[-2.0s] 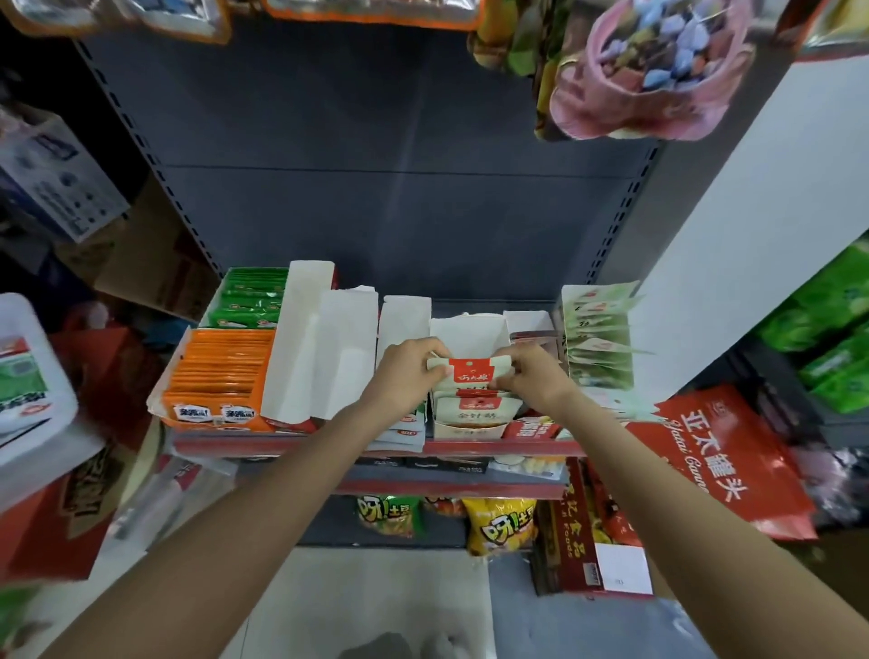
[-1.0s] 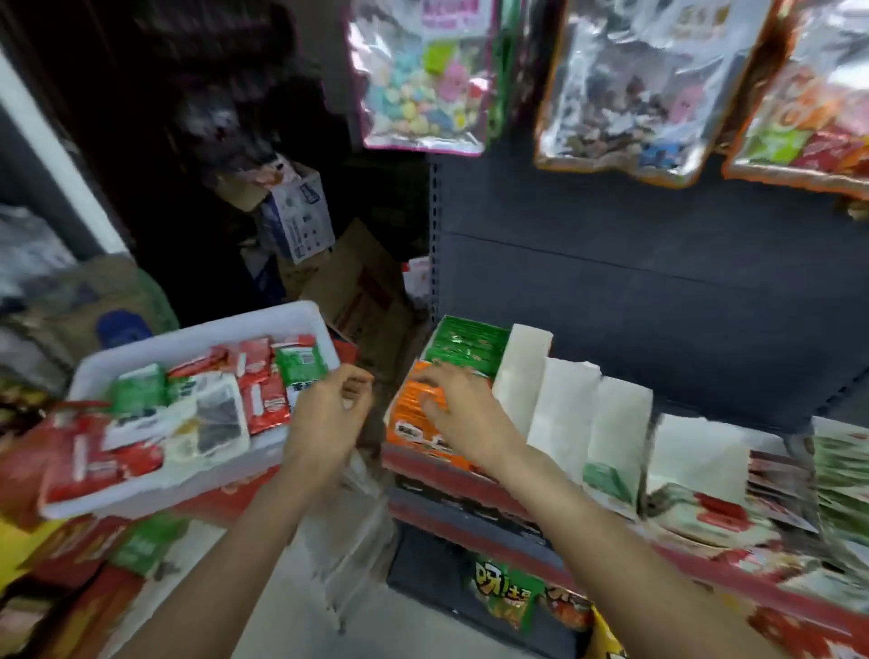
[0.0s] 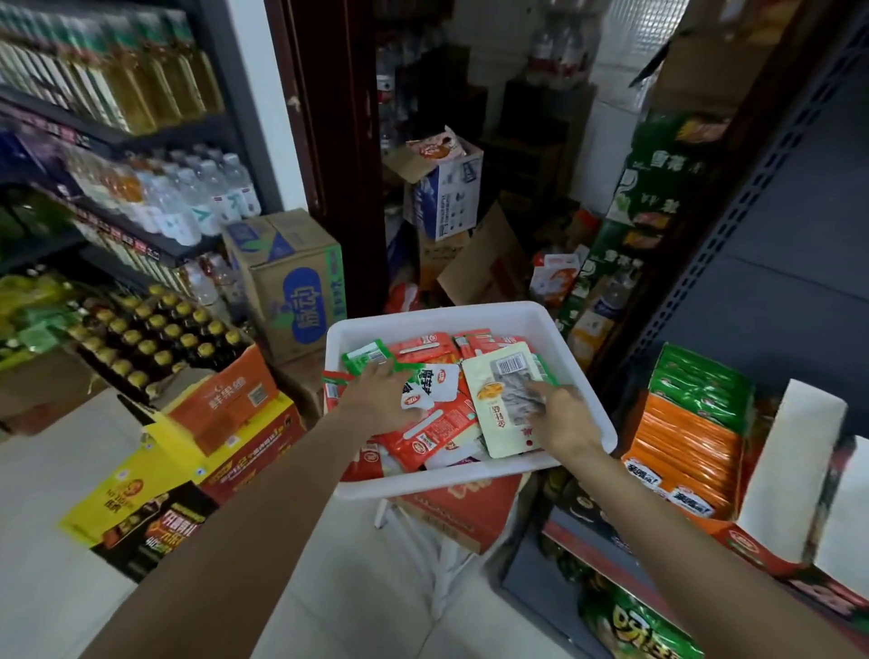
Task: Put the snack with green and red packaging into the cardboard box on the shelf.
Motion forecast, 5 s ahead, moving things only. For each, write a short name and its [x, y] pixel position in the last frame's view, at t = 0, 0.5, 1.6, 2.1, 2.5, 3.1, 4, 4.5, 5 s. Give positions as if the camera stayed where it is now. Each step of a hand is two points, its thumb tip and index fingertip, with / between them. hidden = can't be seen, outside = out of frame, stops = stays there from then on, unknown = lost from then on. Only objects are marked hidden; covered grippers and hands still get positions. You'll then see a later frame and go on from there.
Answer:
cream enoki mushroom pouch: [504, 398] [501, 389] [654, 401] [633, 402] [606, 384] [604, 350] outside outside outside
bunch of green and white snack packets: [405, 376] [387, 366] [586, 378] [568, 387] [547, 360] [543, 363] [749, 502] outside outside
left hand: [423, 409]/[409, 362] [428, 384]/[429, 384] [597, 423]/[611, 411] [562, 416]/[588, 394] [550, 396]/[544, 339] [551, 362]/[536, 328] [789, 449]/[785, 456] outside outside
right hand: [540, 407]/[528, 369] [488, 441]/[521, 382] [610, 419]/[627, 386] [593, 413]/[591, 388] [561, 391]/[570, 366] [572, 383]/[579, 355] [830, 480]/[830, 455] outside outside

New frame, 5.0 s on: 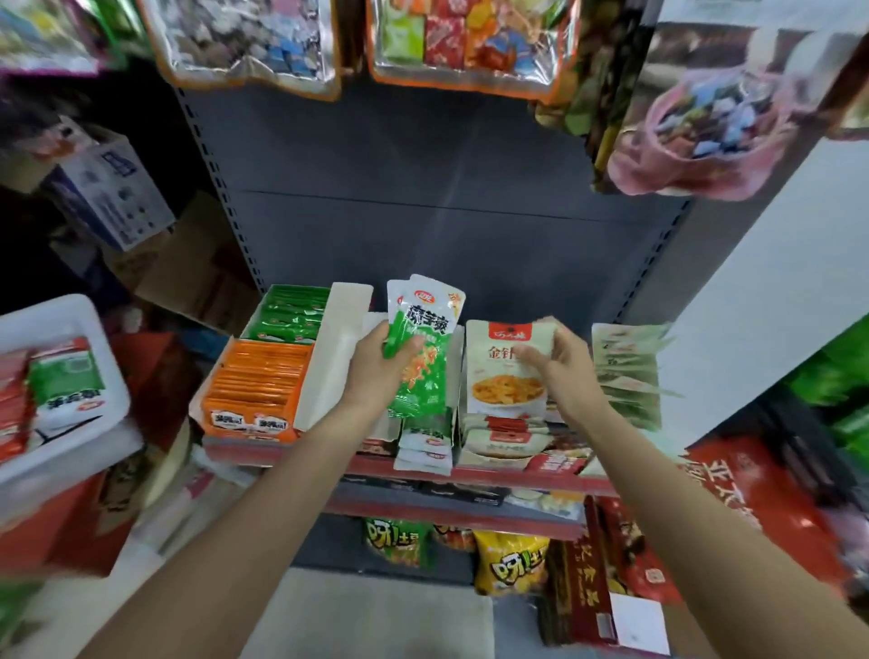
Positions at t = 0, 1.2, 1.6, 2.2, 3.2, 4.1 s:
cream enoki mushroom pouch: [508, 368] [499, 423] hidden hidden hidden hidden
bunch of green and white snack packets: [422, 348] [430, 368] [436, 385] [428, 364] [430, 407] [427, 413]
left hand: [424, 333]/[421, 324] [425, 371]/[422, 341] [415, 487]/[416, 433] [382, 409]/[400, 408] [408, 404]/[406, 377] [396, 413]/[404, 383]
right hand: [515, 346]/[520, 344] [429, 336]/[438, 335] [437, 350]/[448, 357] [436, 336]/[447, 346] [427, 392]/[429, 410] [409, 389]/[433, 418]

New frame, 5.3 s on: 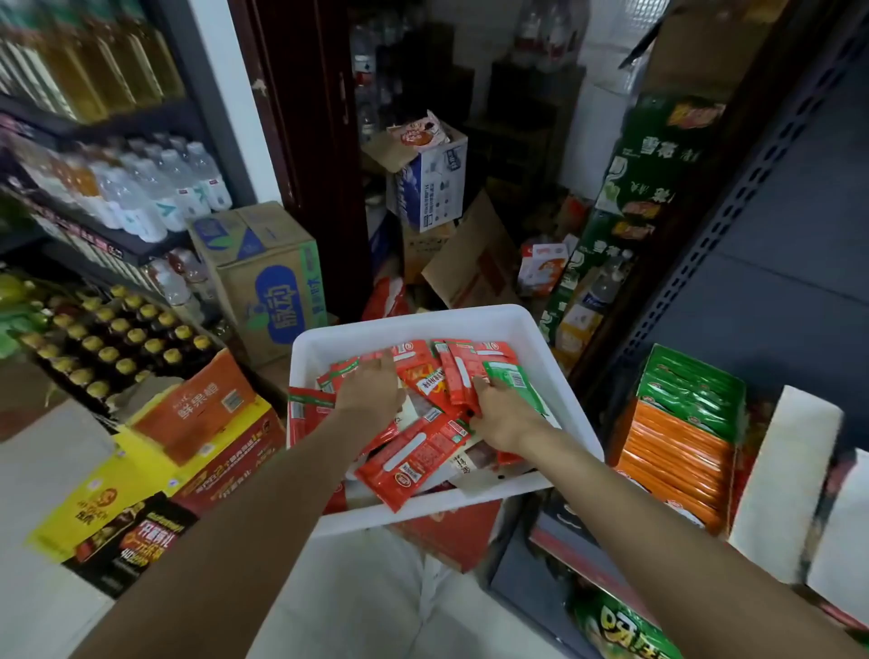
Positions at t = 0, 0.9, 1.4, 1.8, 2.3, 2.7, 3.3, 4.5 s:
pair of red snack packets with green trim: [459, 372] [474, 370] [597, 348] [736, 382] [805, 411] outside outside outside
left hand: [402, 385]/[388, 346] [462, 384]/[466, 341] [544, 354]/[550, 326] [749, 425]/[724, 383] [811, 424]/[783, 412] outside outside outside/[850, 434]
right hand: [466, 416]/[471, 378] [515, 363]/[489, 354] [609, 315]/[604, 360] [734, 380]/[731, 372] [850, 382]/[840, 394] [867, 399]/[851, 388] outside [863, 486]/outside

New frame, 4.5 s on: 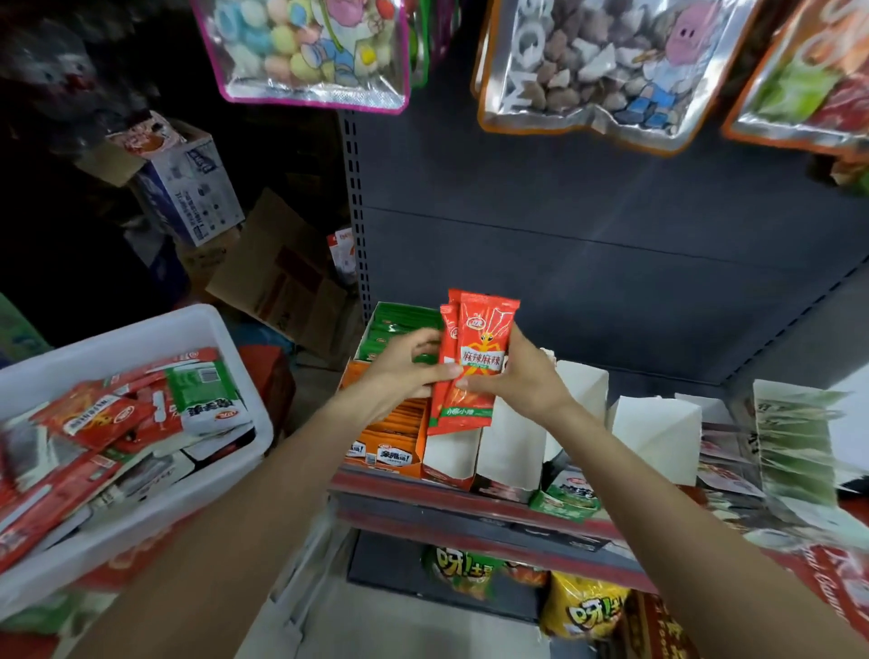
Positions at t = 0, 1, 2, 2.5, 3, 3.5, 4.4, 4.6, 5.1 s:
pair of red snack packets with green trim: [471, 361] [458, 401] [450, 452] stops
pair of red snack packets with green trim: [92, 414] [92, 414] [92, 414] [92, 414] [92, 414] [100, 429] outside outside [139, 382]
left hand: [462, 368]/[455, 339] [454, 419]/[450, 377] [442, 467]/[451, 425] [325, 350]/[333, 348] outside [63, 445]/[77, 382] outside outside/[3, 368] [112, 397]/[119, 374]
right hand: [454, 380]/[480, 328] [469, 401]/[479, 376] [468, 479]/[452, 432] [384, 379]/[365, 362] [95, 432]/[115, 382] [130, 445]/[115, 409] [60, 403]/[31, 394] [27, 391]/outside [115, 360]/[170, 339]

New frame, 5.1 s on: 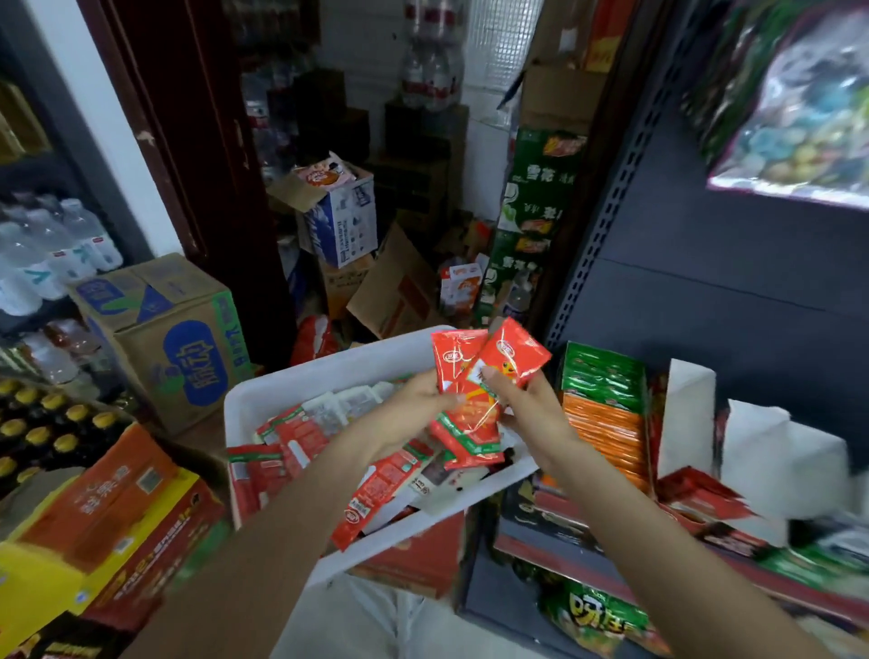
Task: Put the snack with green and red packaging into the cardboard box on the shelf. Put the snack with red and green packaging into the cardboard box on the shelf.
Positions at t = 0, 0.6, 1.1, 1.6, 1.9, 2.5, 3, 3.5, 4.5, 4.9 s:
green and white snack packet: [460, 407] [460, 407] [460, 407] [460, 407] [460, 407] [460, 407] [460, 407] [446, 392] [417, 360] [482, 375]
pair of red snack packets with green trim: [703, 497] [703, 497] [695, 495] [692, 497] stops
pair of red snack packets with green trim: [481, 390] [776, 398] [732, 444] [708, 467] [697, 480] [692, 481] stops
single red snack packet with green trim: [423, 409] [423, 409] [423, 409] [423, 409] [423, 409] [423, 409] [423, 409] [393, 405] [443, 376] [526, 390]
left hand: [466, 399]/[479, 381] [727, 438]/[697, 405] [696, 505]/[673, 464] [702, 502]/[693, 471] [699, 506]/[681, 459] [571, 411]/[577, 398] [359, 447]/[340, 409] [314, 379]/[320, 398] [436, 421]/[436, 399] [495, 361]/[506, 373]
right hand: [480, 369]/[492, 357] [782, 407]/[787, 388] [743, 445]/[747, 431] [718, 481]/[715, 469] [715, 490]/[694, 476] [624, 433]/[598, 417] [414, 420]/[425, 388] [414, 411]/[396, 389] [441, 355]/[429, 359] [527, 371]/[515, 367]

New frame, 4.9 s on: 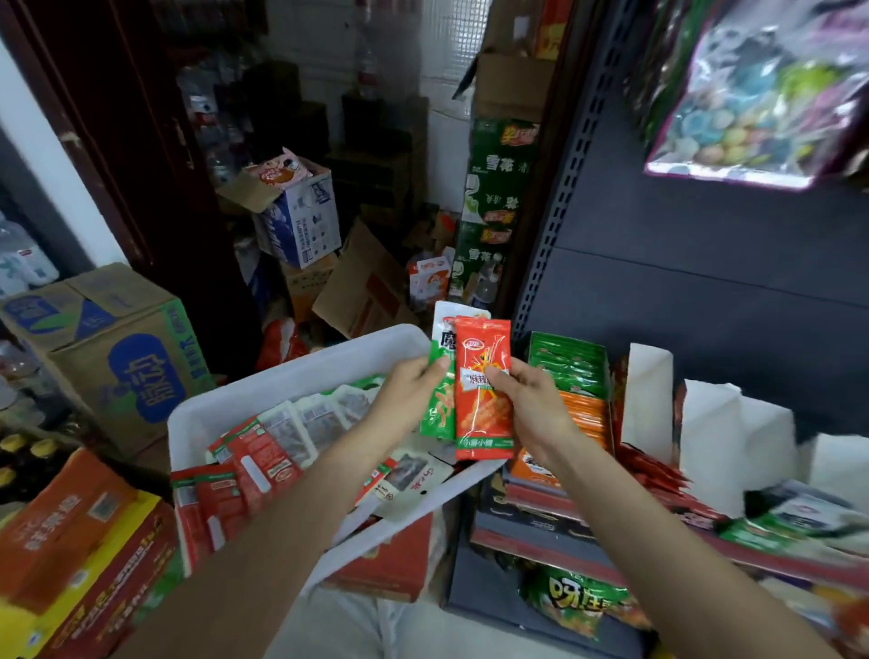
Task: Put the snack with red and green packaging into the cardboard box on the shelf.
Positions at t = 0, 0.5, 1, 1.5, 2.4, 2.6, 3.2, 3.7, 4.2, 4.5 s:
green and white snack packet: [443, 374] [664, 391] [765, 450] [751, 488] hidden hidden hidden hidden hidden hidden
single red snack packet with green trim: [483, 387] [796, 424] outside outside [678, 419] [665, 438] [643, 449] stops
pair of red snack packets with green trim: [332, 498] [332, 498] [332, 498] [332, 498] [332, 498] [332, 498] [332, 498] [332, 498] [297, 456] [321, 449]
left hand: [450, 360]/[462, 371] [706, 405]/[707, 393] [824, 467]/[798, 460] [827, 484]/[797, 494] [664, 508]/[637, 438] [657, 500]/[641, 445] [622, 430]/[620, 415] [342, 445]/[331, 435] [270, 492]/[272, 441] [292, 474]/[286, 444]
right hand: [484, 368]/[472, 365] [808, 416]/[812, 407] outside outside [702, 422]/[691, 406] [683, 441]/[675, 437] [663, 434]/[646, 420] [405, 425]/[398, 385] [354, 443]/[344, 406] [363, 440]/[356, 418]

